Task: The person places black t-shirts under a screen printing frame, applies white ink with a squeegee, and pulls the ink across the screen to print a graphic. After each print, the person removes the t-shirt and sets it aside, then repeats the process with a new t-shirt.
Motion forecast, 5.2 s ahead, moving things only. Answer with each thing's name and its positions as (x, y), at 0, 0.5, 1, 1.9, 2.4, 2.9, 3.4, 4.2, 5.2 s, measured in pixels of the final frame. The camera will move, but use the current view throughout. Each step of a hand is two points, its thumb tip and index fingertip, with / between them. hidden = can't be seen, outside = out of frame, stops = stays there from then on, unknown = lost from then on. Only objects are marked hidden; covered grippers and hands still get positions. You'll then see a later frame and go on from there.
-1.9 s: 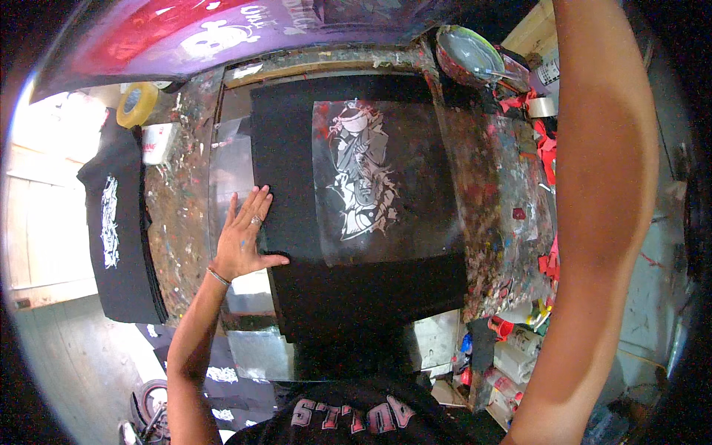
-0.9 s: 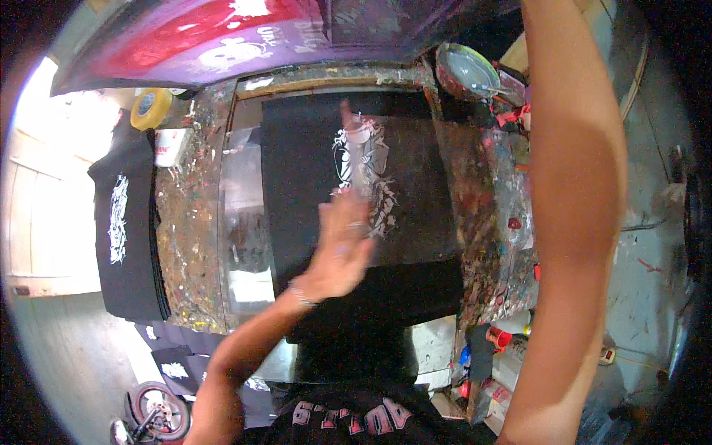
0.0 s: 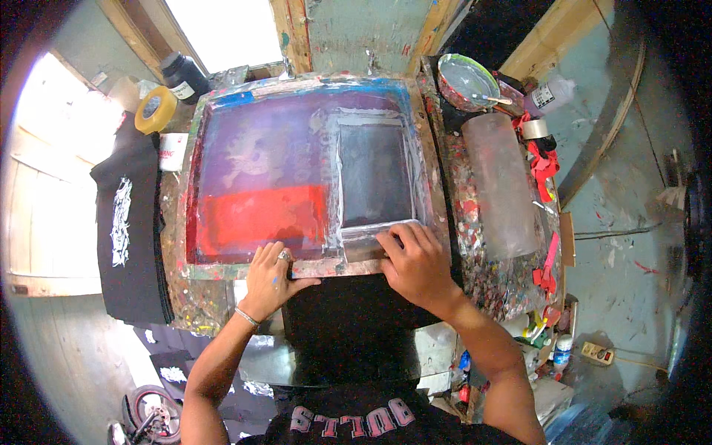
screen printing frame: (311, 175) (309, 174) (310, 174) (309, 175) (309, 175) (308, 174) (315, 176) (305, 175) (289, 187)
wooden squeegee: (376, 247) (369, 209) (369, 221) (373, 252) (368, 107) (370, 224) (370, 127) (367, 112) (396, 110)
right hand: (385, 258)/(384, 239) (389, 211)/(381, 202) (385, 220)/(380, 213) (386, 251)/(381, 236) (384, 113)/(371, 93) (393, 217)/(379, 208) (384, 131)/(375, 114) (378, 117)/(383, 108) (399, 124)/(409, 111)

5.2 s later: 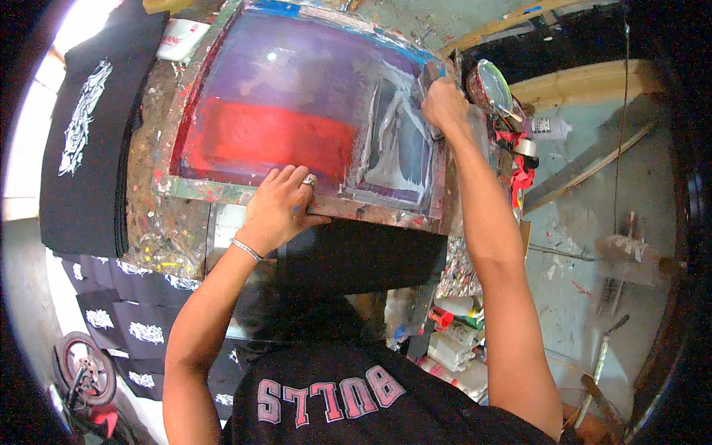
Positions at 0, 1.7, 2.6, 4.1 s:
screen printing frame: (317, 117) (336, 110) (333, 111) (370, 103)
wooden squeegee: (433, 87) (426, 74) (387, 68) (422, 169)
left hand: (321, 224)/(307, 191) (322, 226)/(300, 195) (304, 229)/(284, 203) (333, 206)/(298, 179)
right hand: (431, 99)/(442, 92) (439, 90)/(439, 73) (398, 75)/(393, 64) (430, 177)/(436, 160)

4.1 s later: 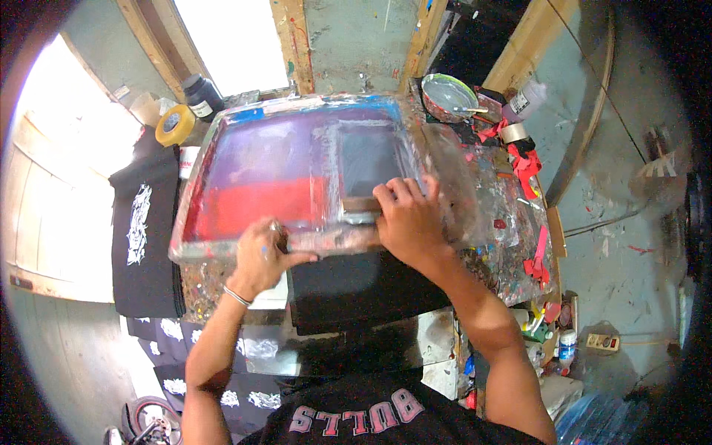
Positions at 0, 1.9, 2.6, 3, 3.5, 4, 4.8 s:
screen printing frame: (308, 172) (300, 69) (333, 45) (332, 40) (342, 36) (331, 40) (351, 88)
wooden squeegee: (373, 205) hidden outside outside outside hidden hidden
black fabric piece with white graphic: (362, 284) (287, 231) (223, 272) (221, 317) (235, 414) (159, 379) hidden
left hand: (314, 257)/(282, 243) (171, 207)/(173, 194) (247, 364)/(250, 372) (245, 390)/(246, 388) (216, 415)/(215, 411) (140, 387)/(137, 384) (235, 326)/(231, 324)
right hand: (382, 209)/(383, 192) outside outside outside outside (442, 12)/(445, 8) (480, 42)/(466, 30)

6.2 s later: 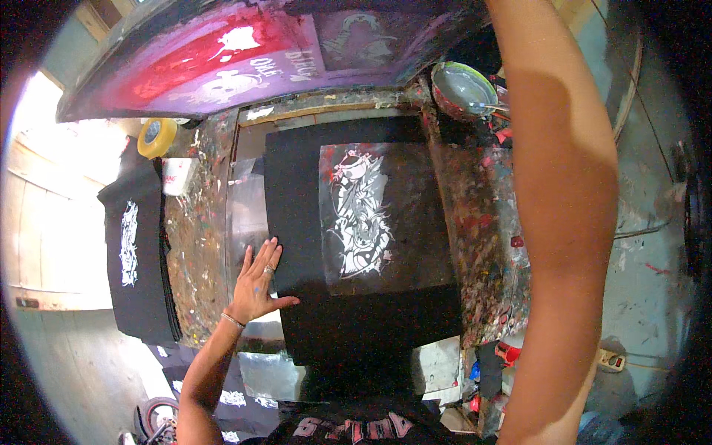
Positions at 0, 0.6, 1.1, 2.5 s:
screen printing frame: (295, 53) (294, 58) (299, 63) (293, 75)

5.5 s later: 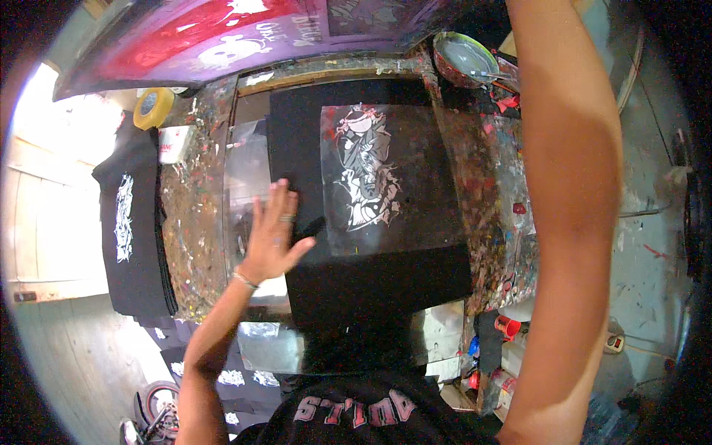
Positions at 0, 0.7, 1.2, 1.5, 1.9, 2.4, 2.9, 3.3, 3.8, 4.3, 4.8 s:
screen printing frame: hidden (299, 127) (310, 151) (308, 155) (310, 153) (310, 156) (314, 155) (311, 154) (309, 159) (311, 154) (305, 158)
wooden squeegee: hidden (385, 168) (369, 176) (378, 215) (367, 102) (373, 176) (365, 84) (354, 213) (367, 108) (377, 145) (364, 167)
left hand: (314, 246)/(293, 192) (259, 225)/(238, 182) (315, 259)/(286, 240) (314, 264)/(287, 244) (315, 264)/(286, 243) (313, 264)/(286, 242) (316, 264)/(286, 244) (313, 261)/(283, 242) stops

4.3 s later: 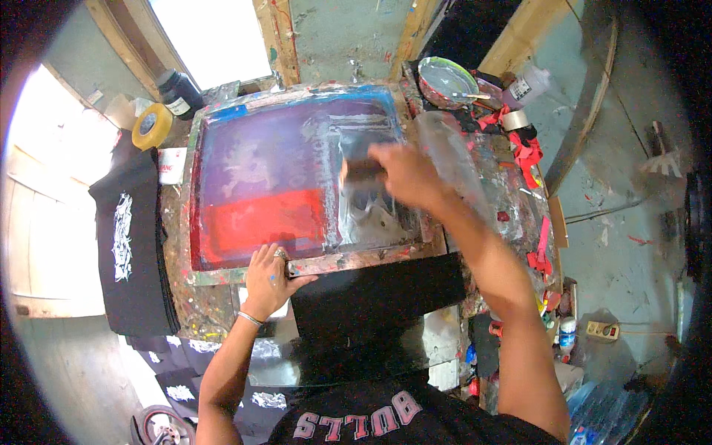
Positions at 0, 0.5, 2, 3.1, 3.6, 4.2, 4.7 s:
screen printing frame: (308, 181) (303, 185) (312, 53) (423, 29) (429, 24) (437, 16) (440, 22)
wooden squeegee: (369, 171) (358, 192) hidden (514, 4) hidden hidden hidden
black fabric piece with white graphic: (375, 295) (375, 295) (364, 204) (338, 246) (354, 367) (246, 378) (202, 342)
left hand: (313, 280)/(283, 265) (311, 283)/(281, 267) (303, 113)/(296, 108) (351, 345)/(355, 336) (355, 433)/(364, 434) (212, 384)/(208, 383) (216, 355)/(217, 355)
right hand: (382, 172)/(374, 156) (373, 190)/(364, 181) outside (521, 5)/outside unknown

